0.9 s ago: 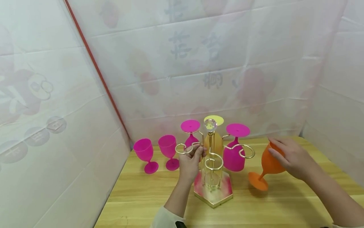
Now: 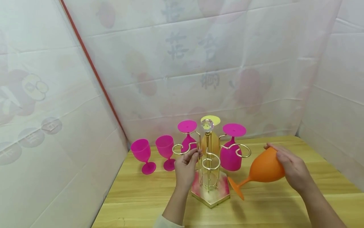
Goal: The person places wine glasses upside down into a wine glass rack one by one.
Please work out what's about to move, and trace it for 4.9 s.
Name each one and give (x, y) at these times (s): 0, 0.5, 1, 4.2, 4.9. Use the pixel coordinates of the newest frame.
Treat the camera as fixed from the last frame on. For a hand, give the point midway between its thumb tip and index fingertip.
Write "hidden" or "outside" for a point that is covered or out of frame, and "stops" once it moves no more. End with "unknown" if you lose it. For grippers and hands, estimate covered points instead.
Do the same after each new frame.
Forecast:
orange plastic wine glass: (262, 170) (260, 166) (256, 169) (249, 181) (243, 178)
left hand: (201, 152) (201, 155) (200, 157) (247, 192) (240, 185)

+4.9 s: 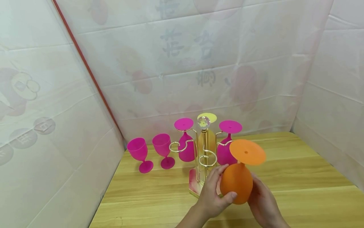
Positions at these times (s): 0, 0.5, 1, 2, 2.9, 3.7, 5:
orange plastic wine glass: (239, 175) (238, 173) (237, 173) (236, 174) (236, 175) (236, 174) (232, 171)
left hand: (236, 181) (235, 179) (234, 178) (236, 177) (236, 178) (236, 178) (218, 174)

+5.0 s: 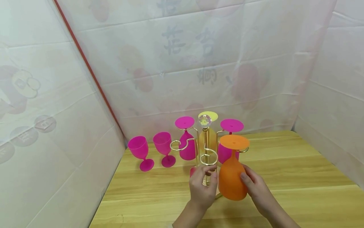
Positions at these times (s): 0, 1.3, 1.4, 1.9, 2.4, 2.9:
left hand: (219, 173) (199, 157) stops

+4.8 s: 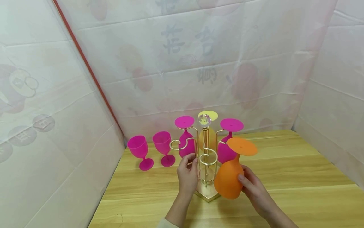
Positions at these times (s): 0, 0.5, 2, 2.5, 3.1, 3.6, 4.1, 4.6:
right hand: (239, 173) (239, 172) (241, 169) (242, 168) (253, 167) (241, 177) (211, 170) (209, 167)

